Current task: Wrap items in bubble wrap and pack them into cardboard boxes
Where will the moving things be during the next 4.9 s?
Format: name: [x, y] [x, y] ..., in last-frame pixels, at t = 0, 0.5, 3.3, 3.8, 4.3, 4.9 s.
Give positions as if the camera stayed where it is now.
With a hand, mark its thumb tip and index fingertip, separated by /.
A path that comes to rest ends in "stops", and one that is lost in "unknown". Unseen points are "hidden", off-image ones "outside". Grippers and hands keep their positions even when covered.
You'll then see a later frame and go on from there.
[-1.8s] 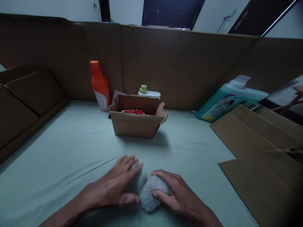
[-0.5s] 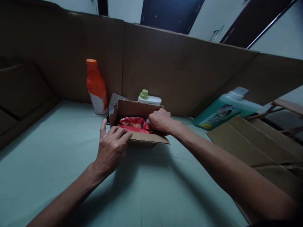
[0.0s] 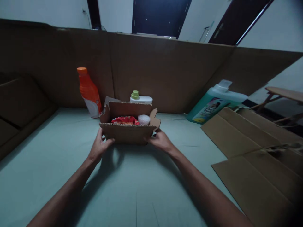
cardboard box with red packets: [129, 125] [135, 149] [33, 139] [36, 106] [46, 109] [46, 109]
left hand: [113, 136]/[106, 124] [115, 180]/[105, 155] [53, 155]/outside [55, 121]/[25, 119] [70, 135]/[56, 130] [107, 209]/[112, 187]
right hand: [146, 136]/[147, 128] [160, 165]/[160, 166] [88, 191]/[80, 174] [90, 190]/[80, 176] [87, 191]/[76, 186] [155, 225]/[148, 214]

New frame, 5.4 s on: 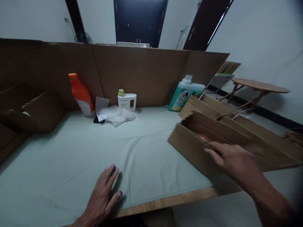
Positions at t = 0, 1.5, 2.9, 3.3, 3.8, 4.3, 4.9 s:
cardboard box with clear snack bag: [208, 146] [154, 130] [153, 126] [157, 127] [153, 126] [150, 126] [150, 125]
short bubble wrap sheet: [107, 114] [108, 112] [99, 145] [102, 153] stops
long bubble wrap sheet: [102, 104] [102, 104] [102, 104] [110, 112] [91, 110] [90, 127] [121, 165]
left hand: [117, 189]/[118, 170] [101, 116]/[100, 119] [121, 138]/[121, 128] [105, 115]/[105, 113] [80, 108]/[79, 109] [68, 123]/[70, 123] [124, 144]/[123, 145]
right hand: [203, 147]/[202, 146] [159, 149]/[161, 146] [161, 146]/[168, 138] [162, 147]/[168, 141] [161, 145]/[166, 139] [162, 144]/[165, 137] [159, 140]/[162, 134]

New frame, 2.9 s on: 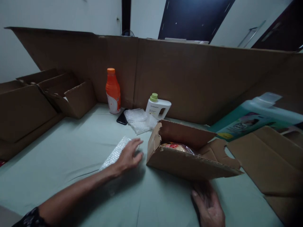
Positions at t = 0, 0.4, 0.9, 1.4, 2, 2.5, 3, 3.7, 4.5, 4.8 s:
cardboard box with clear snack bag: [187, 154] [191, 156] [187, 154] [184, 153] [184, 152] [176, 135] stops
short bubble wrap sheet: [115, 154] [116, 166] [116, 166] [116, 166] [116, 166] [116, 166] [116, 166] [116, 166] outside outside
long bubble wrap sheet: [135, 116] [135, 115] [118, 110] [107, 144] [135, 218] [134, 193] outside outside [131, 216] [132, 226]
left hand: [141, 153]/[143, 140] [129, 118]/[130, 116] [108, 106]/[107, 107] [90, 129]/[92, 128] [148, 176]/[143, 171] [144, 157]/[141, 157] outside outside/[128, 217] outside outside
right hand: [193, 188]/[204, 178] [194, 189]/[202, 181] [194, 186]/[199, 177] [196, 187]/[200, 175] [193, 179]/[198, 169] [189, 179]/[190, 162] [213, 185]/[215, 178] [130, 174]/[126, 166] outside [143, 215]/[141, 202]

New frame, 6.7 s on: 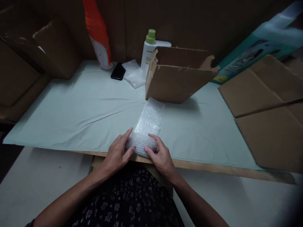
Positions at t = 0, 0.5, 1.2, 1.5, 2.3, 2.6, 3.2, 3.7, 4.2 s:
cardboard box with clear snack bag: [178, 76] [178, 76] [178, 76] [178, 76] [178, 76] [178, 76] [184, 77] [180, 76] [176, 79]
short bubble wrap sheet: [142, 143] [141, 142] [144, 140] [145, 132] [153, 140] [169, 140] [182, 58] [165, 68] [163, 64]
long bubble wrap sheet: [148, 126] [148, 126] [147, 128] [147, 125] [153, 140] [169, 140] [182, 58] [165, 68] [163, 64]
left hand: [131, 147]/[131, 129] [137, 149]/[139, 133] [138, 144]/[142, 132] [140, 127]/[139, 119] [150, 146]/[155, 132] [161, 91]/[168, 73] [160, 87]/[171, 82] [159, 85]/[167, 71] [162, 86]/[154, 67]
right hand: [146, 147]/[148, 135] [148, 150]/[142, 145] [148, 144]/[144, 136] [146, 140]/[145, 131] [156, 140]/[156, 132] [173, 134]/[173, 132] [190, 54]/[189, 50] [174, 69]/[167, 61] [191, 87]/[194, 84]

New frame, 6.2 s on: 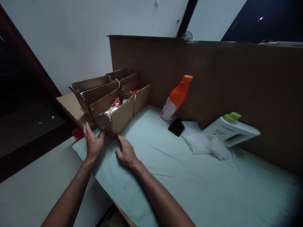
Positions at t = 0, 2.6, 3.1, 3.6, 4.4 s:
cardboard box with tissue packs: hidden [250, 214] [203, 198] [198, 198] [222, 170]
bubble wrap strip: hidden [229, 154] [229, 154] [283, 160] outside
bubble wrap strip: hidden hidden hidden [297, 183] outside
left hand: [106, 132]/[89, 122] [198, 210]/[189, 177] [172, 191]/[164, 180] [171, 192]/[164, 183] [192, 181]/[178, 164]

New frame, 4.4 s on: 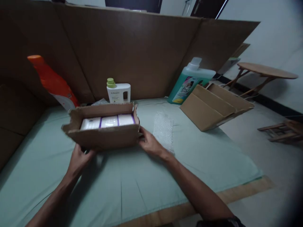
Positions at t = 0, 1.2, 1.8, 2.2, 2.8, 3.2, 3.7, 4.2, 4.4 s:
cardboard box with tissue packs: [105, 128] [111, 122] stops
bubble wrap strip: [164, 134] [143, 196] [120, 181] [104, 197] [110, 191] [113, 189] [113, 190] [113, 194] [114, 205]
bubble wrap strip: [163, 123] [163, 123] [159, 144] [131, 167] [119, 178] [120, 182] [120, 183] [118, 190] [115, 213]
left hand: [96, 152]/[89, 146] [123, 205]/[120, 201] [100, 181]/[101, 174] [96, 184]/[99, 175] [100, 183]/[101, 178] [100, 185]/[100, 180] [101, 189]/[100, 183] [94, 190]/[95, 188] [98, 174]/[99, 179]
right hand: [136, 144]/[130, 127] [172, 162]/[170, 162] [163, 148]/[161, 148] [124, 180]/[122, 183] [133, 149]/[135, 150] [141, 157]/[143, 160] [134, 159]/[137, 159] [134, 167]/[135, 165] [133, 207]/[134, 177]

